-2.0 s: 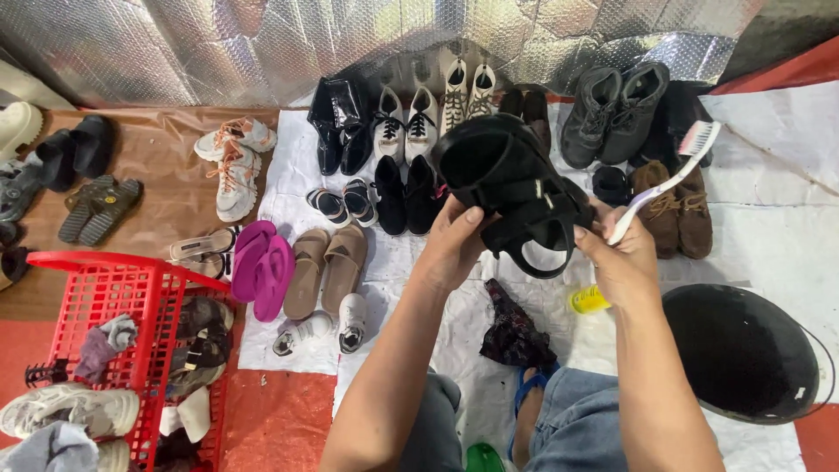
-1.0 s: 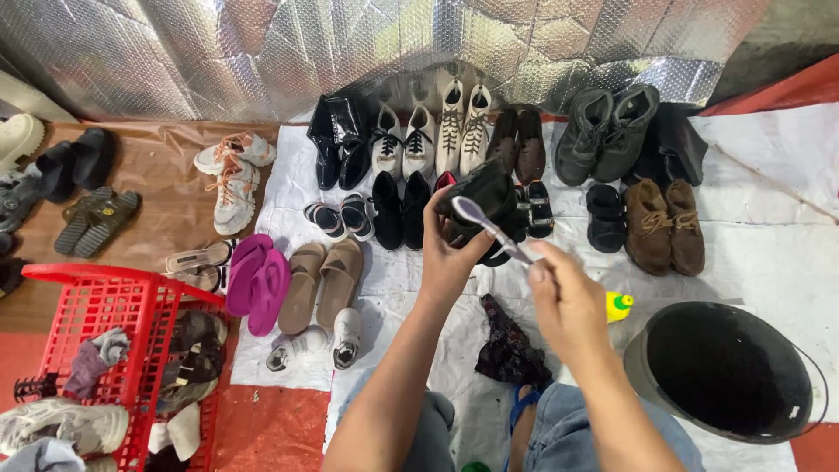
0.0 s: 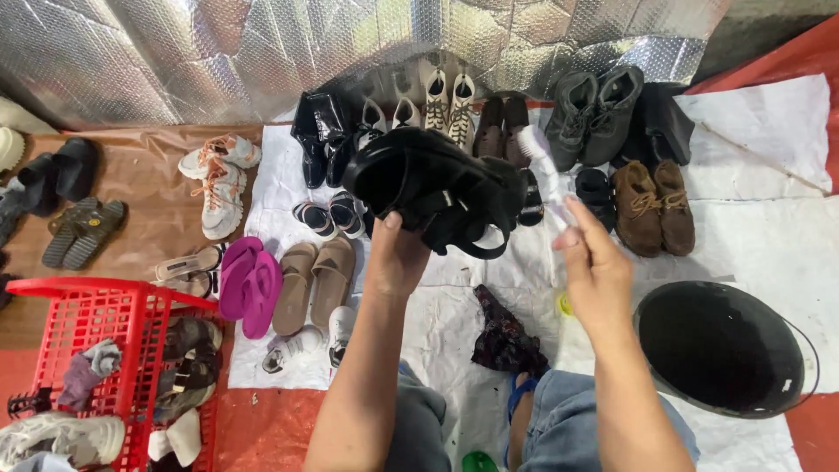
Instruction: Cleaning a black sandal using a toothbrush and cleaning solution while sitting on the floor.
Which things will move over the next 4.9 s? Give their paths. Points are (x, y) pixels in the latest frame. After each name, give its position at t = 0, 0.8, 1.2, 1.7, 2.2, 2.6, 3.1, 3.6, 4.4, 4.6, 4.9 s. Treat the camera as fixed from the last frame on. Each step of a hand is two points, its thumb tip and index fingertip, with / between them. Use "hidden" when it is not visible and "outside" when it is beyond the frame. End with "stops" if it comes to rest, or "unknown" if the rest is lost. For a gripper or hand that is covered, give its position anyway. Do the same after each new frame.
black strap sandal: (439, 190) (397, 184) (397, 183) (409, 185) (458, 195) (439, 193) (465, 204) (498, 159) (432, 152) (424, 153) (411, 155)
white and purple toothbrush: (551, 184) (507, 201) (481, 219) (517, 205) (496, 244) (500, 234) (599, 182) (603, 190) (538, 194) (515, 202) (486, 220)
left hand: (397, 212)/(399, 174) (339, 208)/(367, 193) (341, 201)/(375, 186) (358, 201)/(387, 190) (419, 200)/(437, 190) (393, 195)/(422, 191) (391, 183)/(435, 189) (469, 218)/(456, 179) (449, 207)/(448, 199) (437, 202)/(442, 203) (425, 205)/(431, 204)
right hand: (573, 237)/(569, 201) (534, 248)/(524, 222) (515, 258)/(505, 236) (546, 245)/(539, 223) (510, 255)/(503, 257) (525, 255)/(522, 246) (553, 234)/(569, 221) (563, 224)/(564, 232) (531, 245)/(534, 217) (523, 255)/(523, 218) (503, 267)/(497, 230)

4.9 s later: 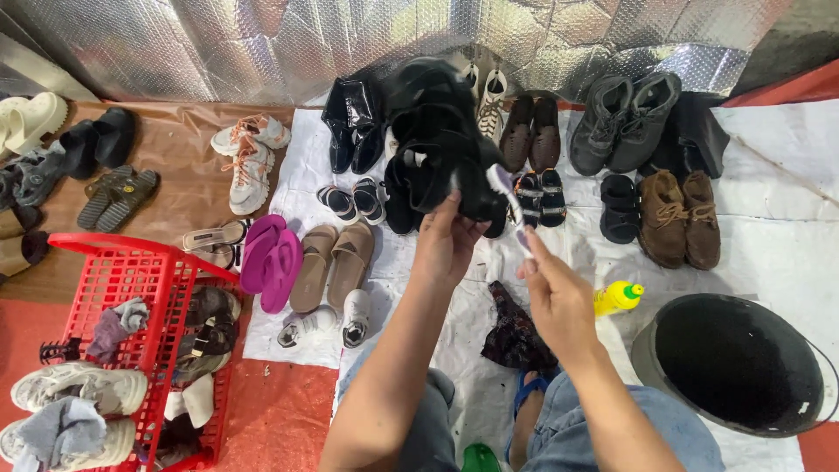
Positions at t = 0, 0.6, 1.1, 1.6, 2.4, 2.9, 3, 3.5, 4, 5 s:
black strap sandal: (443, 144) (441, 149) (492, 158) (485, 157) (522, 188) (502, 183) (503, 185) (403, 170) (403, 208) (417, 218)
white and purple toothbrush: (515, 212) (531, 211) (553, 196) (561, 201) (614, 176) (571, 191) (568, 194) (521, 261) (475, 292) (476, 306)
left hand: (454, 195)/(459, 194) (444, 193)/(449, 198) (480, 204)/(488, 202) (467, 210)/(470, 214) (486, 240)/(492, 226) (478, 243)/(470, 232) (477, 242)/(469, 233) (407, 210)/(408, 209) (396, 246)/(398, 245) (397, 256)/(400, 250)
right hand: (529, 260)/(525, 223) (548, 260)/(545, 224) (567, 244)/(562, 213) (581, 244)/(571, 217) (617, 231)/(616, 199) (569, 246)/(571, 214) (562, 248)/(565, 216) (529, 273)/(527, 256) (477, 321)/(480, 308) (455, 345)/(468, 319)

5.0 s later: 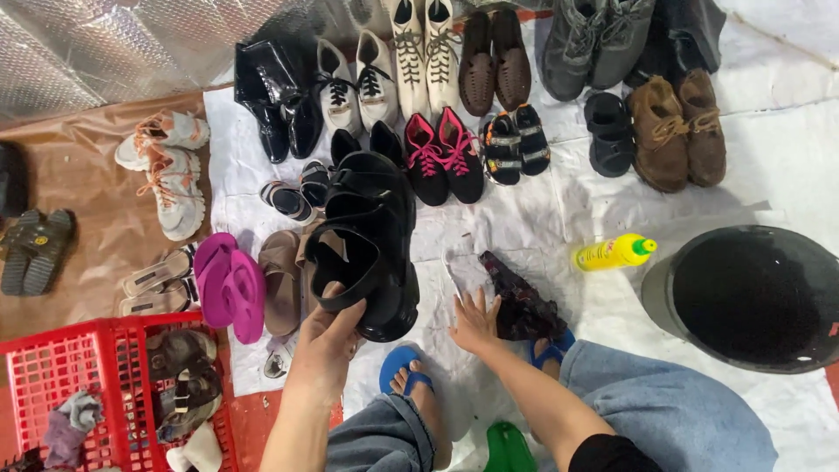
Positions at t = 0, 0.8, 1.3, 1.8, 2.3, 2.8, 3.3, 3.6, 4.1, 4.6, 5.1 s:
black strap sandal: (367, 245) (371, 244) (369, 225) (447, 232) (408, 189) (472, 217) (522, 231) (521, 240) (484, 237) (518, 255) (517, 250)
dark patterned cloth: (522, 304) (507, 292) (524, 259) (506, 140) (479, 257) (560, 209) (623, 198) (618, 191) (606, 211) (610, 198) (595, 206)
left hand: (353, 306)/(357, 290) (356, 301)/(365, 286) (370, 280)/(371, 264) (446, 290)/(446, 269) (414, 245)/(408, 224) (467, 285)/(462, 274) (483, 303)/(479, 280) (467, 298)/(455, 240) (454, 283)/(435, 227) (460, 288)/(476, 242) (471, 285)/(467, 235)
right hand: (450, 328)/(459, 296) (518, 304)/(524, 286) (546, 262)/(551, 259) (493, 154)/(503, 151) (464, 265)/(479, 269) (565, 194)/(574, 173) (618, 159)/(629, 135) (572, 200)/(595, 167) (591, 193)/(602, 175) (581, 175)/(587, 173) (570, 179)/(576, 176)

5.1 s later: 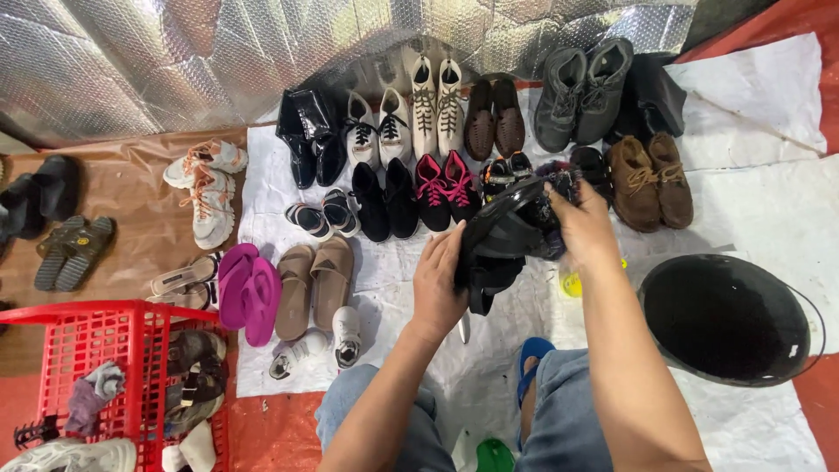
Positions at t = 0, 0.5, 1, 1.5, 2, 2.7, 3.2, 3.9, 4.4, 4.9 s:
black strap sandal: (502, 239) (497, 238) (455, 216) (422, 215) (411, 225) (436, 204) (481, 187) (440, 202) (443, 199) (405, 197)
dark patterned cloth: (557, 197) (517, 192) (563, 206) (469, 239) (460, 272) (497, 239) (523, 284) (530, 243) (473, 234) (466, 261)
left hand: (464, 268)/(462, 218) (456, 258)/(473, 214) (463, 231)/(449, 208) (413, 213)/(401, 209) (407, 209)/(401, 206) (434, 214)/(422, 202) (457, 236)/(434, 185) (431, 212)/(376, 183) (461, 226)/(393, 185) (397, 205)/(337, 193)
right hand: (543, 186)/(548, 185) (517, 212)/(518, 190) (547, 186)/(574, 167) (466, 250)/(455, 238) (460, 290)/(440, 281) (494, 232)/(491, 223) (519, 235)/(512, 213) (514, 235)/(523, 221) (468, 260)/(459, 245) (465, 268)/(459, 252)

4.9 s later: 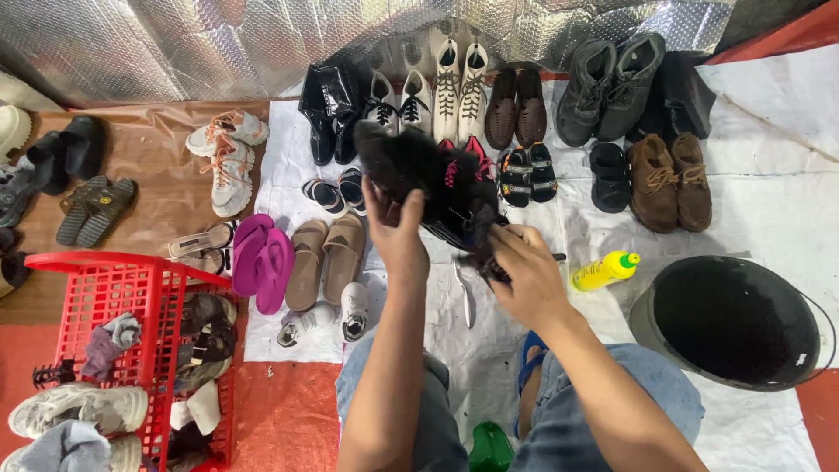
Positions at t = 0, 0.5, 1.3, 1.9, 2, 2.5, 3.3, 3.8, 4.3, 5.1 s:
black strap sandal: (430, 184) (451, 193) (457, 192) (502, 232) (500, 235) (506, 251) (354, 215) (301, 236) (338, 246) (337, 228)
white and purple toothbrush: (465, 291) (465, 291) (465, 291) (465, 291) (465, 291) (465, 291) (465, 291) (465, 291) (453, 279) (456, 286)
dark patterned cloth: (488, 249) (497, 298) (527, 247) (529, 238) (530, 239) (530, 271) (546, 278) (529, 298) (535, 291) (535, 291)
left hand: (422, 191)/(363, 175) (409, 200)/(401, 165) (459, 225)/(444, 186) (507, 259)/(486, 205) (504, 266)/(488, 210) (499, 280)/(498, 224) (363, 226)/(342, 213) (306, 263)/(293, 249) (342, 283)/(335, 262) (339, 258)/(340, 242)
right hand: (486, 257)/(481, 240) (505, 239)/(500, 229) (507, 245)/(523, 234) (524, 243)/(524, 238) (525, 240)/(530, 233) (508, 273)/(526, 267) (545, 246)/(555, 247) (510, 291)/(539, 281) (461, 318)/(474, 319) (464, 329)/(473, 333)

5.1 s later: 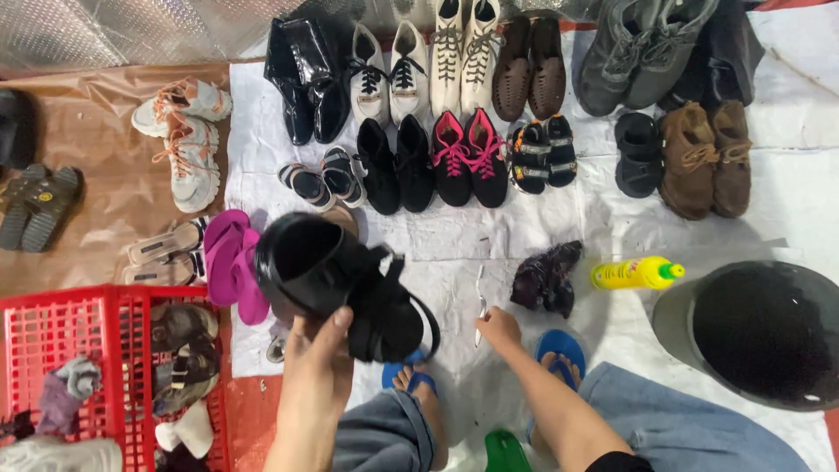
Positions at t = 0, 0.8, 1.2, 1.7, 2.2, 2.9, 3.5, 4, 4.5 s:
black strap sandal: (341, 286) (433, 256) (487, 289) (475, 288) (472, 279) stops
white and purple toothbrush: (480, 304) (549, 314) (581, 320) (592, 314) (591, 299) (549, 263) (562, 269) (551, 277) (560, 281)
yellow bottle with green cap: (636, 273) (636, 273) (636, 273) (636, 273) (636, 273) (648, 262) (647, 243) (679, 270) (703, 279)
left hand: (346, 318)/(342, 285) (436, 240)/(412, 236) (489, 276)/(464, 275) (454, 274)/(441, 258) (578, 312)/(569, 307) (545, 286)/(547, 278) (559, 288)/(558, 276) (555, 288)/(547, 275) (558, 290)/(551, 273)
right hand: (478, 322)/(487, 325) (540, 326)/(548, 326) (565, 335)/(562, 329) (574, 325)/(567, 325) (576, 318)/(574, 315) (615, 260)/(666, 269) (620, 256)/(657, 232) (642, 270)/(661, 238) (662, 285)/(673, 244)

